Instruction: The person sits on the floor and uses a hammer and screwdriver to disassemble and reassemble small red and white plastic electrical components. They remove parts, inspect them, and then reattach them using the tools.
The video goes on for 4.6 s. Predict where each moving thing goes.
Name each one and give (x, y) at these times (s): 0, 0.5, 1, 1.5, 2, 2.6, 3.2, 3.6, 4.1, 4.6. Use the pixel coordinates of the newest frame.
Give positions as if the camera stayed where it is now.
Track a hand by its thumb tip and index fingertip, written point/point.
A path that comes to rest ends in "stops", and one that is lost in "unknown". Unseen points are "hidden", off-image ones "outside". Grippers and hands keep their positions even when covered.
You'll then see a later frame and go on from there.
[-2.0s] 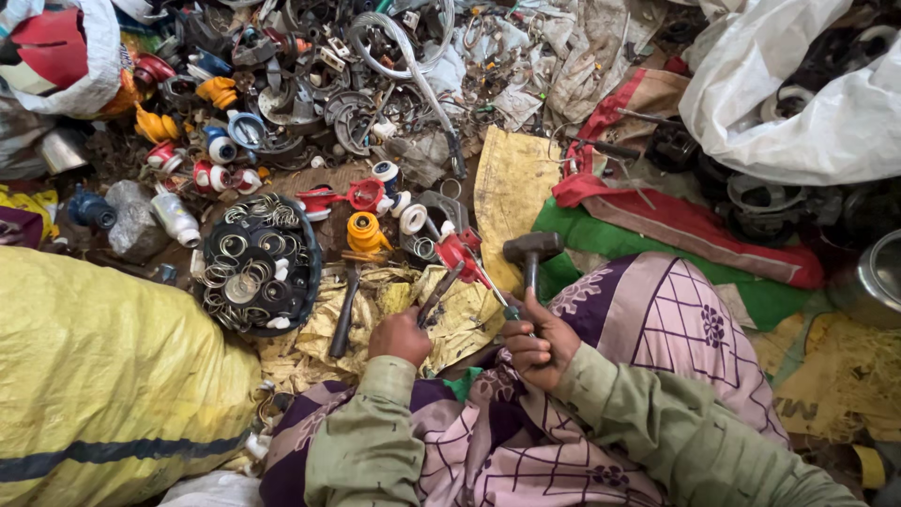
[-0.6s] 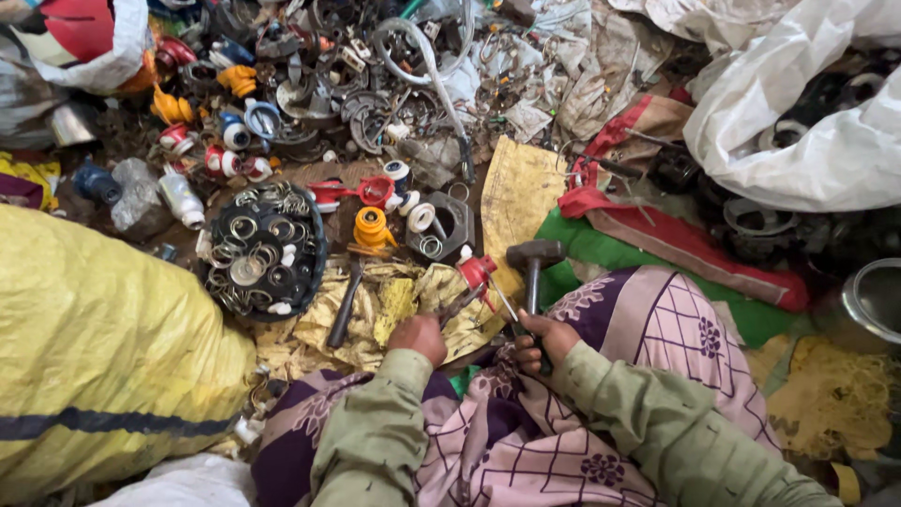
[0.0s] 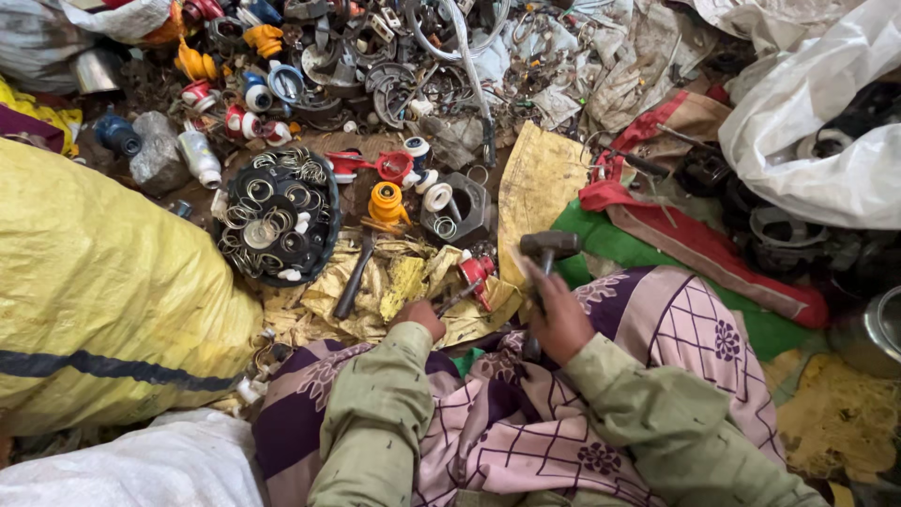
green-handled screwdriver: (535, 286) (519, 313) (526, 310) (522, 324) (530, 333) (538, 339) (521, 341) (527, 316) (536, 284) (545, 252)
white plastic disc: (438, 196) (438, 196) (438, 196) (438, 196) (438, 196) (438, 196) (440, 200) (407, 226) hidden hidden
metal coil spring: (445, 227) (445, 227) (445, 227) (423, 223) (230, 201) hidden hidden hidden hidden hidden
left hand: (439, 323)/(431, 316) (428, 322)/(417, 316) (455, 269)/(448, 249) (445, 247)/(431, 226) (276, 244)/(247, 218) (291, 250)/(275, 231) (456, 250)/(446, 214) (402, 248)/(395, 233) (705, 174)/(717, 104) (413, 285)/(401, 262)
right hand: (529, 304)/(529, 257) (523, 323)/(512, 297) (527, 326)/(524, 301) (523, 341)/(516, 315) (535, 347)/(526, 327) (544, 353)/(533, 335) (521, 353)/(515, 337) (471, 365)/(472, 342) (453, 316)/(458, 298) (528, 248)/(533, 233)

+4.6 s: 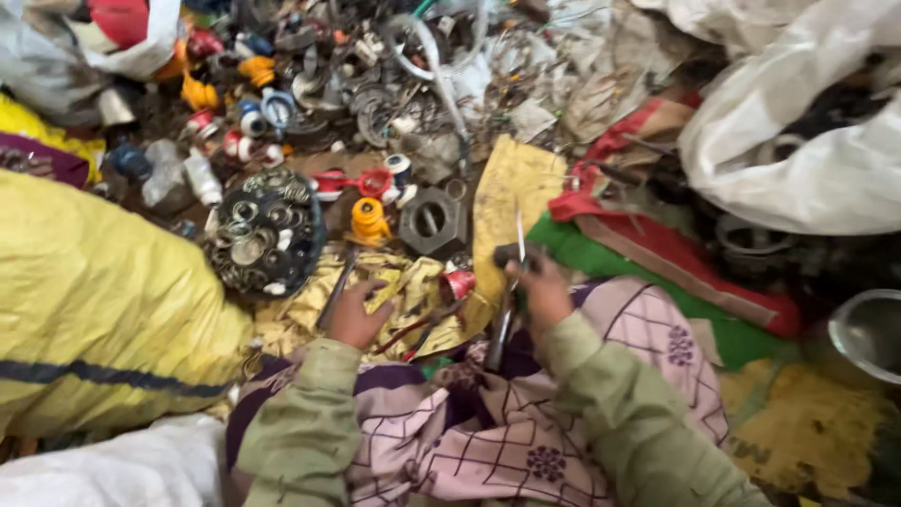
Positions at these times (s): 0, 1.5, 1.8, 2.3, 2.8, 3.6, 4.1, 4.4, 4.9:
red gas regulator with white knob: (459, 283) (333, 296) (358, 285) (374, 279) (381, 278) (356, 278) (370, 281) (373, 277) (391, 281)
green-handled screwdriver: (522, 262) (478, 289) (435, 304) (436, 321) (456, 349) (443, 340) (440, 338) (446, 339) (459, 329)
left hand: (397, 296)/(386, 275) (298, 295)/(334, 275) (322, 277)/(350, 262) (338, 278)/(367, 260) (351, 276)/(377, 262) (309, 282)/(349, 252) (325, 281)/(367, 258) (331, 282)/(368, 256) (367, 272)/(390, 259)
right hand: (504, 259)/(512, 244) (479, 295)/(480, 303) (460, 332)/(435, 294) (467, 350)/(435, 313) (455, 354)/(433, 328) (452, 360)/(433, 326) (451, 359)/(431, 325) (450, 355)/(435, 321) (474, 352)/(448, 311)

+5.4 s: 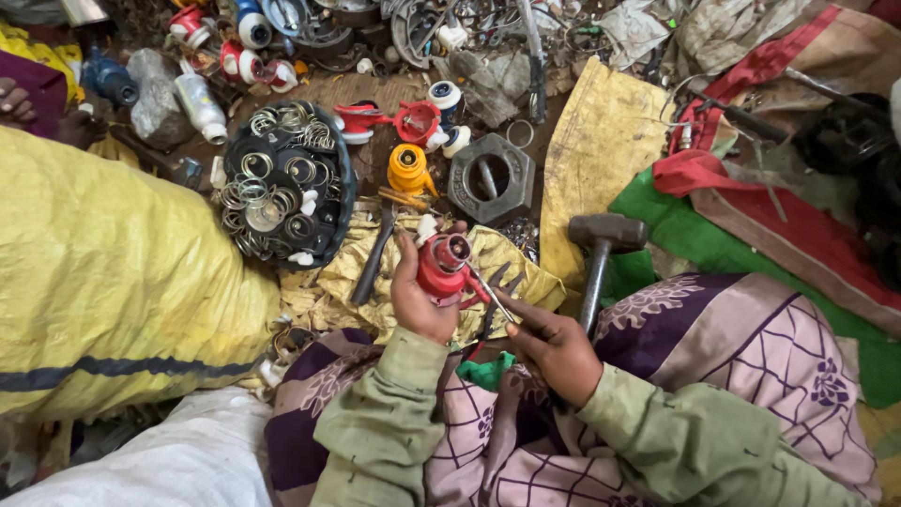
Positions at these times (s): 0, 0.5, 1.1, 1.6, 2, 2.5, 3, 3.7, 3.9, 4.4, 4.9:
red gas regulator with white knob: (443, 266) (433, 272) (412, 264) (419, 300) (384, 267) (404, 277) (427, 290) (460, 300) (431, 282) (428, 286) (432, 292)
green-handled screwdriver: (515, 325) (509, 339) (502, 309) (478, 374) (530, 348) (514, 352) (528, 340) (518, 365) (541, 319) (523, 337) (524, 334)
left hand: (398, 239)/(435, 223) (392, 233)/(446, 214) (356, 253)/(405, 206) (368, 256)/(438, 249) (314, 256)/(368, 212) (337, 264)/(399, 224) (376, 276)/(447, 240) (414, 280)/(492, 266) (369, 262)/(443, 239) (364, 269)/(426, 242) (370, 273)/(437, 249)
right hand: (508, 331)/(496, 292) (517, 345)/(487, 316) (526, 342)/(496, 297) (504, 384)/(473, 362) (526, 361)/(502, 312) (515, 363)/(487, 326) (525, 346)/(505, 329) (517, 370)/(508, 361) (536, 328)/(529, 319) (518, 343)/(518, 341) (521, 341)/(520, 332)

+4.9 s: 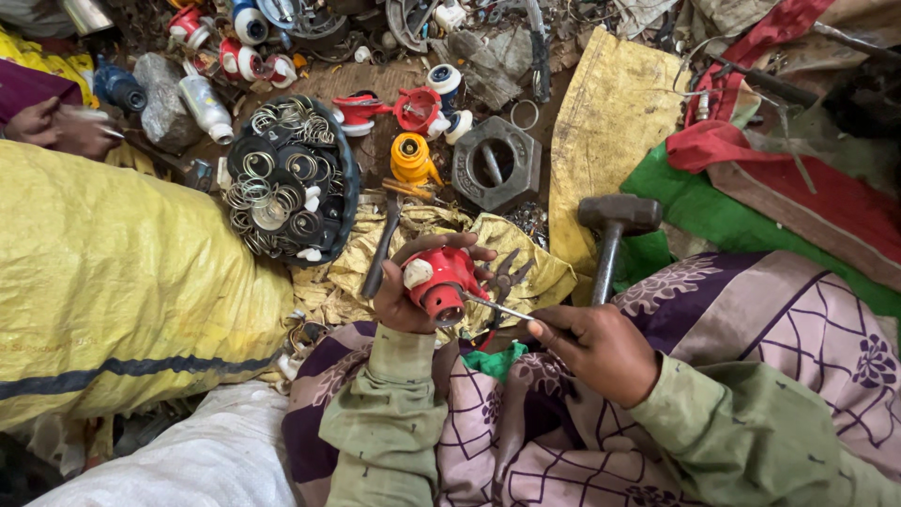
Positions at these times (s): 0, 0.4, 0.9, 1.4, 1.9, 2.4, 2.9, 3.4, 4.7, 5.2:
red gas regulator with white knob: (439, 283) (451, 274) (458, 273) (496, 309) (448, 270) (459, 278) (477, 316) (488, 347) (464, 278) (473, 293)
green-handled screwdriver: (536, 321) (543, 315) (542, 315) (527, 339) (548, 306) (550, 308) (550, 329) (558, 335) (553, 300) (545, 324)
left hand: (376, 267)/(442, 239) (398, 255)/(457, 223) (453, 253)/(472, 234) (485, 291)/(522, 286) (413, 263)/(454, 228) (460, 266)/(482, 242) (497, 301)/(506, 300) (515, 327)/(526, 327) (410, 259)/(484, 242) (411, 249)/(491, 261)
right hand: (533, 329)/(533, 320) (535, 323)/(539, 307) (538, 322)/(542, 310) (538, 350)/(529, 329) (546, 318)/(545, 300) (546, 319)/(546, 301) (556, 338)/(547, 325) (562, 348)/(546, 331) (552, 309)/(550, 295) (538, 335)/(536, 329)

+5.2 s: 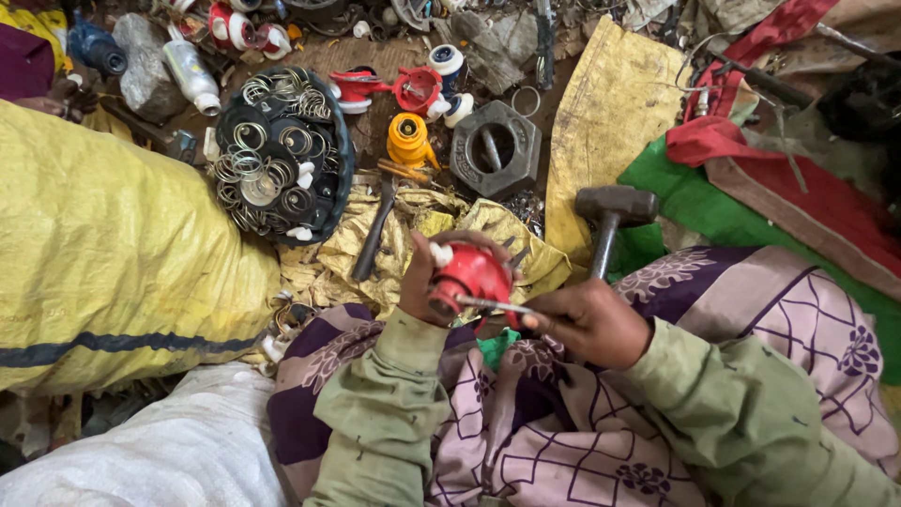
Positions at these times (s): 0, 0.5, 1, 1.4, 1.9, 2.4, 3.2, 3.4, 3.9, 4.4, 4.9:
red gas regulator with white knob: (467, 279) (465, 251) (482, 267) (472, 252) (518, 270) (516, 272) (548, 303) (466, 249) (252, 190) (235, 193) (364, 234)
green-handled screwdriver: (536, 313) (543, 291) (551, 291) (564, 280) (555, 283) (582, 273) (602, 237) (601, 246) (593, 253) (595, 257) (569, 275)
left hand: (406, 232)/(487, 248) (408, 214)/(472, 210) (477, 227)/(498, 234) (459, 207)/(476, 225) (511, 237)/(511, 236) (505, 226)/(527, 219) (579, 299)/(571, 236) (475, 221)/(471, 199) (179, 164)/(208, 145) (156, 174)/(202, 150) (283, 198)/(361, 172)
right hand: (529, 323)/(527, 317) (536, 301)/(540, 292) (548, 302)/(548, 289) (555, 282)/(555, 273) (515, 299)/(534, 248) (541, 272)/(553, 253) (603, 205)/(574, 234) (605, 205)/(569, 231) (590, 222)/(561, 246) (592, 226)/(565, 250) (545, 252)/(531, 236)

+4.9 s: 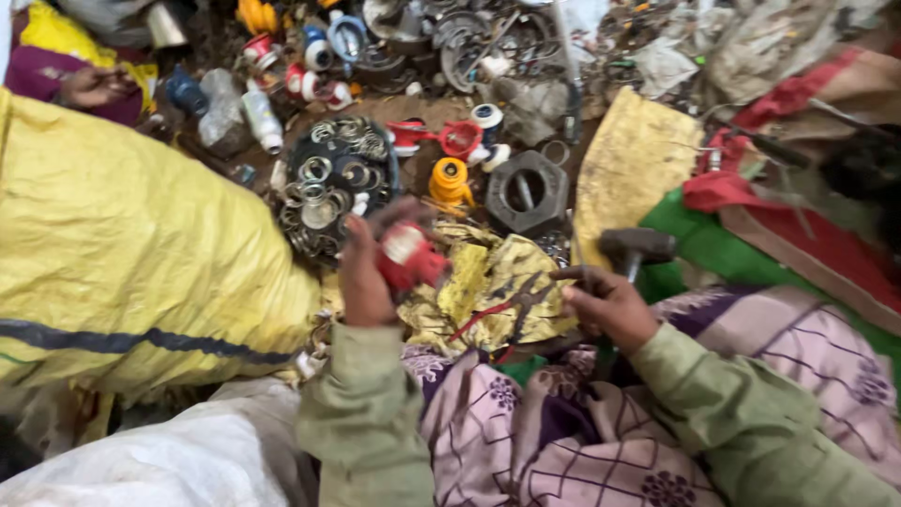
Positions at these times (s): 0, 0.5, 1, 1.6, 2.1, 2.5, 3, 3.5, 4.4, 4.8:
red gas regulator with white knob: (408, 258) (520, 319) (537, 341) (550, 308) (541, 308) (534, 308) (533, 309) (534, 301) (529, 301) (448, 266)
green-handled screwdriver: (591, 313) (593, 312) (595, 311) (613, 296) (608, 298) (609, 299) (611, 299) (613, 296) (610, 295) (617, 266)
left hand: (344, 220)/(409, 204) (500, 265)/(522, 267) (526, 284)/(561, 307) (547, 332)/(550, 266) (525, 292)/(541, 284) (499, 268)/(538, 301) (502, 259)/(564, 298) (524, 281)/(557, 290) (511, 273)/(546, 279) (400, 246)/(463, 224)
right hand: (569, 289)/(555, 274) (546, 313)/(540, 298) (570, 311)/(561, 311) (596, 280)/(588, 281) (588, 284)/(584, 289) (592, 286)/(587, 287) (591, 289)/(584, 285) (591, 281)/(586, 287) (590, 282)/(580, 274) (618, 247)/(622, 228)

